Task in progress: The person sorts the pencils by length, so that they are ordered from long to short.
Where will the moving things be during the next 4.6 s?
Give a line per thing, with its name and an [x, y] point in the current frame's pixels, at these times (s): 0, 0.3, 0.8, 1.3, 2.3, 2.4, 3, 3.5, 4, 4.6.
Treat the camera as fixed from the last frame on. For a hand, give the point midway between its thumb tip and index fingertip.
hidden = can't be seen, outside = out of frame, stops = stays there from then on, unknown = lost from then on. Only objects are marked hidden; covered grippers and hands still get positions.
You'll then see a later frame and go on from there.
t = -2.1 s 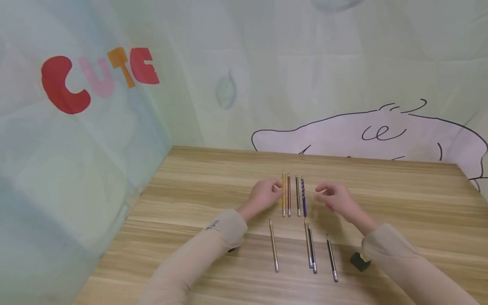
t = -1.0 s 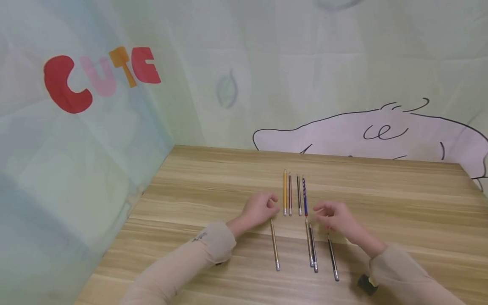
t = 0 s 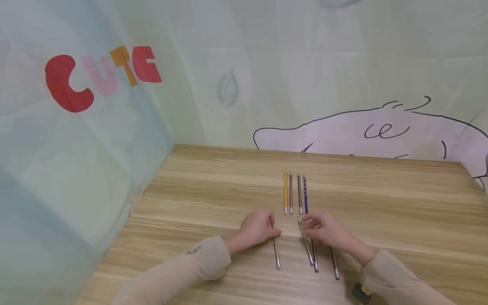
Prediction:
gold pencil: [275, 243] [275, 243] [275, 244] [271, 244] [268, 242] [268, 242] [273, 227] [280, 215] [286, 211] [290, 209]
gold pencil: [306, 241] [304, 241] [303, 241] [302, 242] [303, 241] [303, 241] [302, 230] [302, 218] [301, 213] [301, 207]
left hand: [267, 229] [267, 231] [267, 236] [264, 235] [262, 236] [262, 236] [267, 220] [271, 207] [278, 206] [281, 202]
right hand: [292, 225] [290, 227] [287, 231] [287, 232] [286, 233] [286, 233] [289, 226] [290, 213] [290, 208] [291, 203]

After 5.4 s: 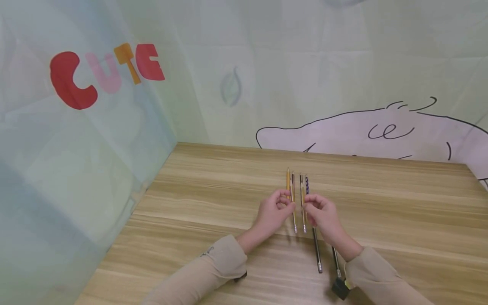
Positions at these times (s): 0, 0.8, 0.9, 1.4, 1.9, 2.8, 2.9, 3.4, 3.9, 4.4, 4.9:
gold pencil: [294, 207] [299, 205] [300, 205] [305, 199] [315, 197] stops
gold pencil: [303, 208] [310, 204] [311, 204] [326, 198] [333, 196] [340, 197] [340, 197] [343, 197] stops
left hand: [284, 199] [289, 197] [290, 196] [297, 191] [306, 188] stops
right hand: [293, 204] [299, 201] [301, 200] [315, 195] [322, 193] [328, 194] [329, 194] [331, 194] stops

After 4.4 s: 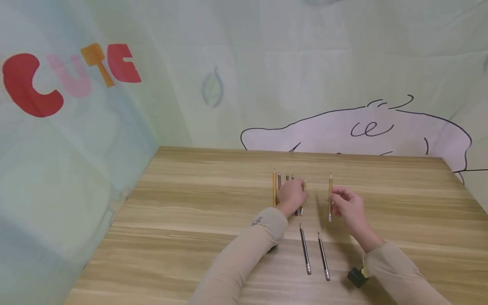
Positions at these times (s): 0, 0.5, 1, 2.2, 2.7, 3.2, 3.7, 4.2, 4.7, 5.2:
gold pencil: [330, 197] [330, 196] [331, 195] [315, 195] [313, 196] stops
left hand: [295, 191] [295, 189] [294, 188] [294, 188] [294, 188] [294, 188] [294, 188] [294, 187] [294, 186] [289, 183]
right hand: [319, 194] [319, 194] [319, 193] [304, 190] [302, 191] [301, 192] [300, 193] [299, 193] [300, 192] [304, 190]

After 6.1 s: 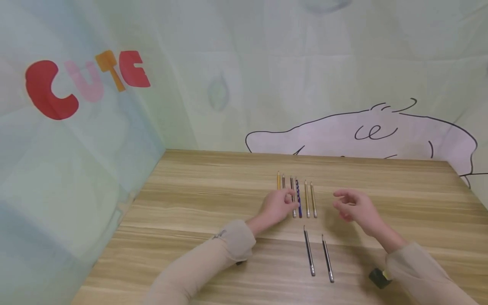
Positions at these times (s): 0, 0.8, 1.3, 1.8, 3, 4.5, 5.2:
dark blue pencil: [309, 250] [309, 250] [309, 250] [308, 250] [305, 250] [314, 225] [318, 217]
black pencil: [327, 258] [327, 258] [327, 258] [327, 258] [332, 258] [335, 226] [331, 222]
left hand: [288, 198] [298, 232] [299, 237] [302, 239] [300, 243] [306, 217] [309, 209]
right hand: [323, 198] [320, 222] [315, 234] [312, 240] [314, 243] [321, 213] [320, 210]

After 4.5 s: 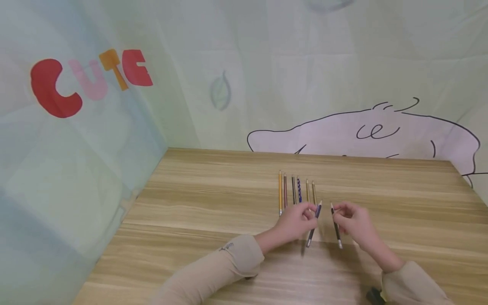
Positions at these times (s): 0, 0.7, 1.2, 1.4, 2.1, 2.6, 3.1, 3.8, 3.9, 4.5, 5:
dark blue pencil: [315, 224] [319, 216] [319, 215] [319, 214] [326, 207] [324, 198] stops
black pencil: [336, 225] [332, 221] [330, 219] [329, 219] [332, 209] [337, 206] [339, 202] [343, 202] [343, 202] [344, 202] [338, 199]
left hand: [307, 216] [310, 208] [310, 207] [310, 207] [317, 198] [314, 191] stops
right hand: [323, 212] [321, 209] [320, 208] [319, 208] [321, 199] [326, 194] [328, 191] [331, 191] [332, 191] [332, 191] [327, 188]

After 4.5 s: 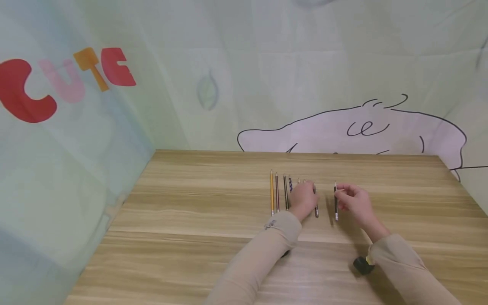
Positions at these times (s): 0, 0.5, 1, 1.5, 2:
black pencil: [335, 201] [330, 198] [327, 198] [324, 200] [323, 200]
right hand: [324, 190] [318, 187] [315, 188] [313, 191] [312, 191]

